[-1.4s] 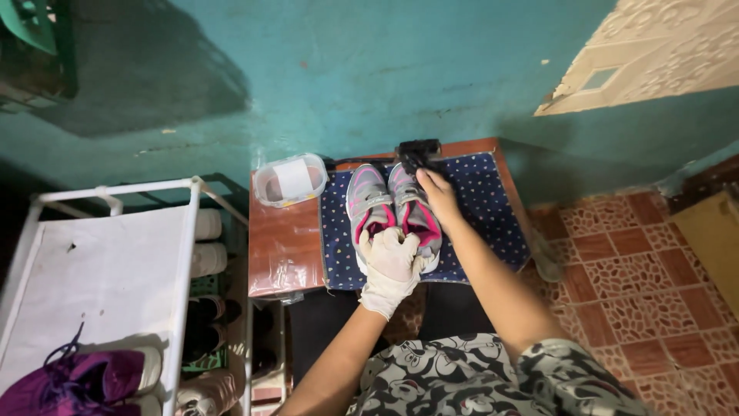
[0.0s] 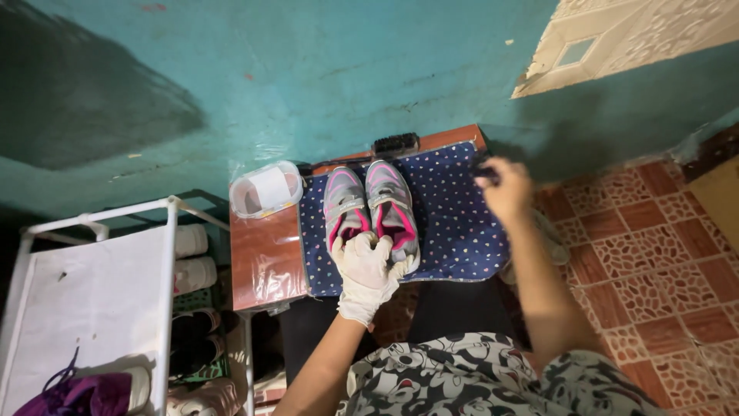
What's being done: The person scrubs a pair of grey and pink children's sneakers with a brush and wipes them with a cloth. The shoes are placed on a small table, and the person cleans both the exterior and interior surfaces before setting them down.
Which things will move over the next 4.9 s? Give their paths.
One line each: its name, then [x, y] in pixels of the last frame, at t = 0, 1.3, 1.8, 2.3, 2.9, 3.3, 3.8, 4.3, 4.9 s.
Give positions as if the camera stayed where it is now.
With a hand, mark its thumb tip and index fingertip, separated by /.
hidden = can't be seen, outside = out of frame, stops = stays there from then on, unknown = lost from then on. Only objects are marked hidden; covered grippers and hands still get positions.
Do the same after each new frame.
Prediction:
dark floral cloth: [486, 173] [450, 156] [446, 155] [475, 204] [478, 197] [500, 191] [481, 221] stops
right hand: [476, 180]/[486, 166] [436, 176]/[429, 147] [444, 182]/[447, 153] [508, 186]/[517, 177] [494, 190]/[505, 188] [515, 210]/[527, 203] [510, 259]/[505, 251] [507, 214]/[522, 207] [498, 226]/[507, 200]

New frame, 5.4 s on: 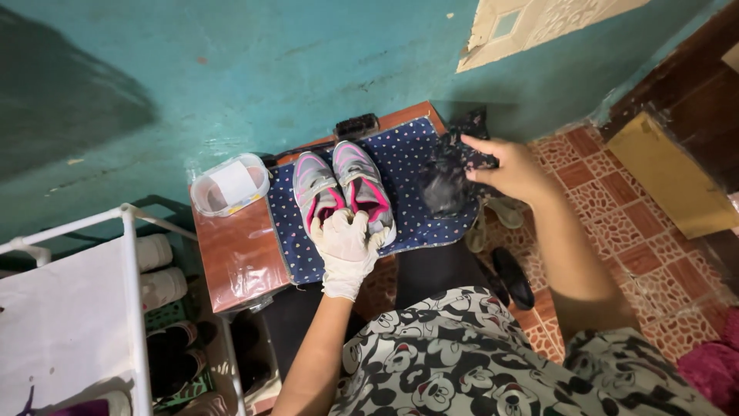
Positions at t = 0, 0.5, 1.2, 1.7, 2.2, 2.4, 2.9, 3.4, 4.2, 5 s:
grey and pink sneaker: [319, 196] [317, 198] [318, 194] [318, 193] [316, 191] [315, 193] [315, 191] [268, 271] [282, 283] [309, 265]
grey and pink sneaker: [363, 192] [363, 191] [364, 187] [363, 187] [361, 186] [360, 189] [362, 190] [270, 194] [281, 197] [315, 193]
dark floral cloth: [453, 168] [452, 133] [446, 194] [427, 166] [420, 163] [416, 168] [437, 174] [447, 116] [395, 141] [424, 137]
left hand: [385, 233]/[364, 222] [385, 232]/[363, 222] [386, 231]/[366, 219] [384, 228]/[363, 217] [381, 231]/[362, 218] [379, 232]/[364, 216] [370, 226]/[361, 220] [267, 216]/[260, 203] [289, 237]/[274, 226] [326, 223]/[309, 209]
right hand: [470, 179]/[464, 139] [463, 132]/[485, 86] [468, 232]/[493, 200] [401, 165]/[424, 131] [401, 213]/[395, 181] [418, 216]/[401, 182] [444, 193]/[443, 187] [438, 141]/[438, 128] [409, 163]/[391, 138] [437, 185]/[408, 162]

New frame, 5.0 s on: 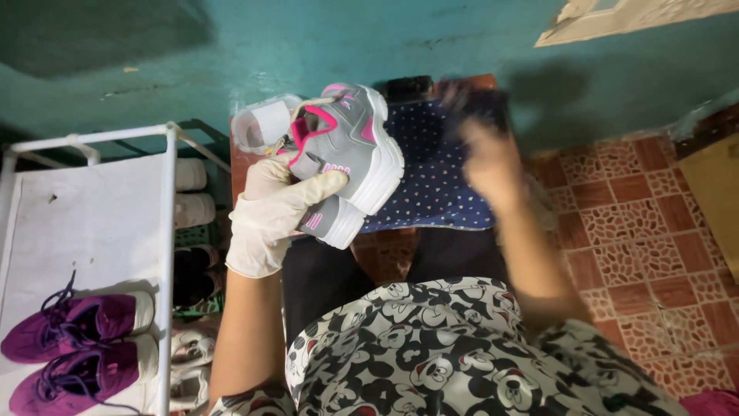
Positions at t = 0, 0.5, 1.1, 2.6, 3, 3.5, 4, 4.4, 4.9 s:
grey and pink sneaker: [328, 217] [345, 160] [343, 162] [343, 159] [336, 161] [348, 177] [342, 154] [349, 155] [358, 175]
grey and pink sneaker: [349, 144] [394, 167] [391, 168] [391, 165] [386, 168] [387, 180] [401, 152] [404, 147] [399, 168]
dark floral cloth: [476, 110] [496, 206] [469, 121] [463, 99] stops
left hand: [354, 178]/[340, 161] [396, 207]/[388, 196] [395, 216]/[384, 207] [393, 217]/[384, 203] [358, 195]/[349, 158] [346, 192]/[331, 165] [338, 190]/[310, 153] [348, 196]/[321, 159] [355, 192]/[343, 159]
right hand: [477, 165]/[452, 134] [533, 216]/[495, 190] [490, 119]/[498, 120] [447, 123]/[450, 103] [449, 157]/[452, 129] [398, 190]/[409, 156] [417, 184]/[430, 147] [409, 190]/[431, 147] [410, 181]/[419, 154]

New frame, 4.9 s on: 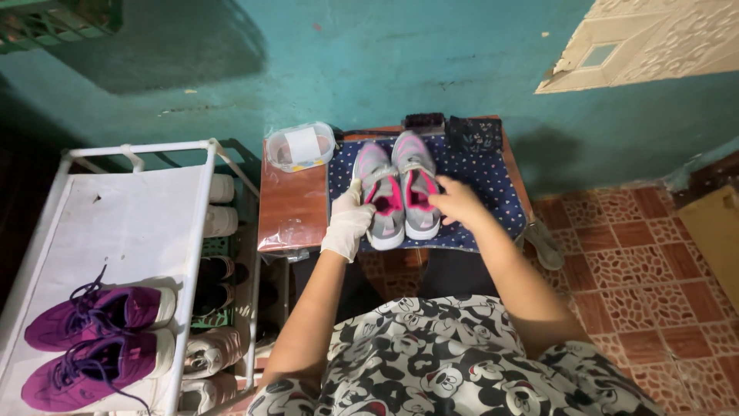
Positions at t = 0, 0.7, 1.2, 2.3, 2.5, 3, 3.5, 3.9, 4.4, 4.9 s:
grey and pink sneaker: [378, 193] [371, 181] [371, 181] [367, 182] [370, 193] [366, 176] [374, 188] [374, 184] [370, 171] [371, 174]
grey and pink sneaker: [417, 185] [410, 169] [412, 165] [407, 177] [407, 177] [407, 177] [407, 177] [407, 177] [420, 174] [423, 172]
dark floral cloth: [473, 135] [466, 132] [421, 168] [413, 174] [402, 186] [386, 194] [446, 175] [429, 190] [458, 189] [445, 216]
left hand: [374, 208]/[364, 178] [423, 204]/[423, 180] [423, 196]/[425, 183] [403, 237]/[395, 206] [397, 237]/[339, 190] [394, 239]/[343, 188] [396, 239]/[347, 189] [403, 226]/[355, 181] [420, 224]/[419, 192] [411, 213]/[412, 200]
right hand: [426, 198]/[434, 176] [451, 140]/[452, 127] [437, 177]/[433, 172] [422, 183]/[423, 172] [395, 192]/[405, 203] [369, 221]/[367, 202] [467, 150]/[465, 146] [443, 204]/[436, 201] [467, 202]/[465, 192] [451, 232]/[449, 218]

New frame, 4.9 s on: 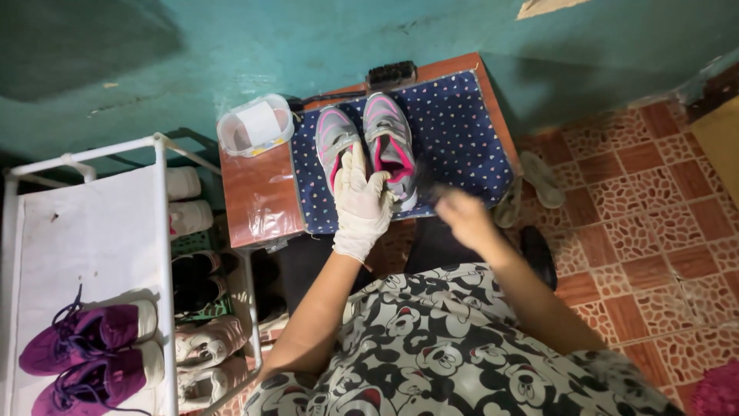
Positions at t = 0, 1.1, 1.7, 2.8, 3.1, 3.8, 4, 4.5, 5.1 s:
grey and pink sneaker: [337, 153] [333, 143] [342, 166] [347, 178] [344, 175] [352, 167] stops
dark floral cloth: [428, 185] [381, 180] [395, 136] [344, 150] [346, 150] [385, 125] [411, 100] [468, 99] [457, 77]
left hand: [388, 191]/[386, 178] [368, 213]/[341, 154] [369, 221]/[315, 162] [344, 179]/[299, 141] [326, 176]/[298, 144] [342, 174]/[328, 147] [338, 177]/[313, 150] [330, 208]/[286, 177] [313, 214]/[269, 187]
right hand: [435, 204]/[431, 188] [378, 212]/[370, 179] [398, 161]/[394, 145] [351, 164]/[337, 140] [358, 155]/[340, 140] [391, 138]/[390, 122] [424, 104]/[421, 107] [454, 120]/[451, 101] [448, 88]/[456, 70]

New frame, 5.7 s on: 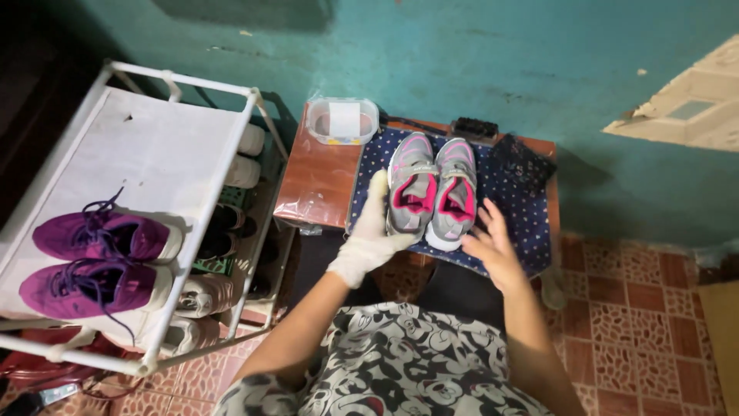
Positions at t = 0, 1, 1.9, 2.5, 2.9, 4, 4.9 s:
grey and pink sneaker: [411, 186] [409, 184] [416, 133] [415, 116] stops
grey and pink sneaker: [453, 194] [450, 193] [463, 142] [461, 125] stops
left hand: [413, 235]/[382, 170] [418, 234]/[414, 212] [413, 179]/[395, 140] [404, 179]/[387, 129] [366, 202]/[357, 149] [372, 187]/[351, 154] [424, 156]/[394, 124]
right hand: [463, 237]/[487, 199] [429, 242]/[452, 212] [439, 196]/[455, 197] [456, 193]/[483, 153] [508, 206]/[512, 196] [425, 247]/[431, 254] [448, 164]/[472, 154]

